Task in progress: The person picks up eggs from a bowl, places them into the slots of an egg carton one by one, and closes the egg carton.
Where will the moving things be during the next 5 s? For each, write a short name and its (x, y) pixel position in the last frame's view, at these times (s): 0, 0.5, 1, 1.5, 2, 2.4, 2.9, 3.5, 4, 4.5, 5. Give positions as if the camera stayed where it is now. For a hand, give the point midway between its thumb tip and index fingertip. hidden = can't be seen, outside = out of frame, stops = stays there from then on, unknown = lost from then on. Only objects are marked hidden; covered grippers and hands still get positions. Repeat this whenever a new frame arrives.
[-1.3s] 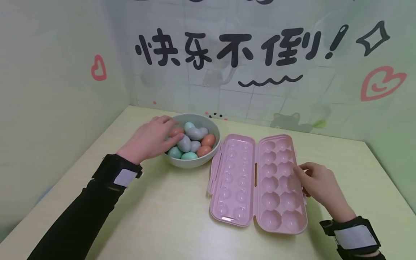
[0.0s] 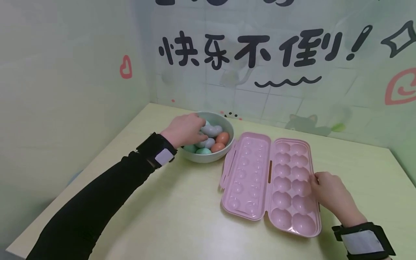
gray egg: (200, 140) (200, 140) hidden hidden hidden hidden hidden hidden (203, 131) (211, 122) (239, 121)
left hand: (201, 135) (197, 131) (205, 132) (204, 137) (204, 139) (208, 141) (207, 140) (202, 137) (201, 133) (211, 128) (236, 125)

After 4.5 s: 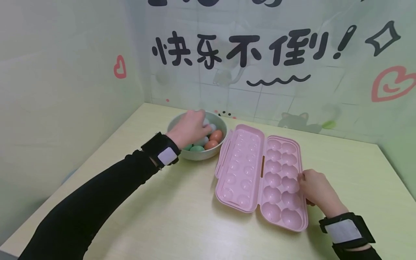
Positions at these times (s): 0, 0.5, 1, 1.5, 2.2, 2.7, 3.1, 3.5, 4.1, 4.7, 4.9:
gray egg: (204, 121) (231, 119) (264, 123) (277, 130) (277, 139) hidden hidden hidden hidden hidden (275, 141)
left hand: (204, 126) (228, 123) (258, 126) (271, 133) (273, 138) (274, 141) (275, 142) (276, 141) (277, 139) (276, 137) (270, 128)

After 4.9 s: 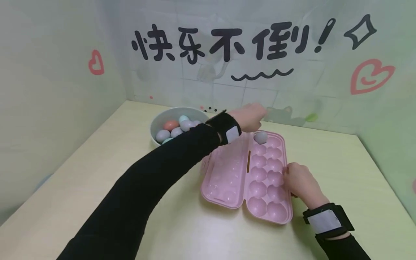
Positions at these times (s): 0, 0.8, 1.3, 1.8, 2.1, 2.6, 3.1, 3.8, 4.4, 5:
left hand: (254, 123) (199, 118) (194, 120) (195, 120) (194, 121) (193, 123) (193, 122) (192, 134) (189, 130) (190, 128)

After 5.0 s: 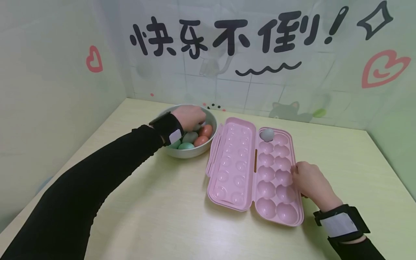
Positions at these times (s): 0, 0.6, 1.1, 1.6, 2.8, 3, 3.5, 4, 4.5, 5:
gray egg: (200, 123) (207, 110) (223, 116) (238, 125) (274, 127) (282, 130) (289, 128) (287, 133) hidden hidden
left hand: (194, 126) (205, 115) (223, 118) (237, 127) (268, 130) (275, 132) (281, 128) (280, 134) stops

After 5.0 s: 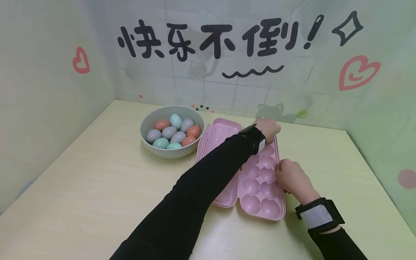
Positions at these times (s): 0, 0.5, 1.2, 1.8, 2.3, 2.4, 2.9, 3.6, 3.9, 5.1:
left hand: (266, 134) (266, 135) (256, 128) (190, 126) (173, 135) (172, 135) (173, 140) (175, 145) stops

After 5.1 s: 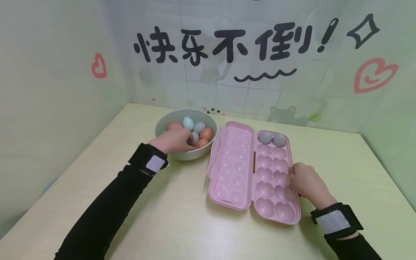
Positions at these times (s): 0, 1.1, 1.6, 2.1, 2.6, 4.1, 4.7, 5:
mint green egg: hidden hidden hidden hidden (193, 147) (199, 128) (213, 129) (225, 127)
left hand: (188, 146) (191, 149) (192, 149) (193, 148) (196, 146) (203, 128) (214, 130) (226, 128)

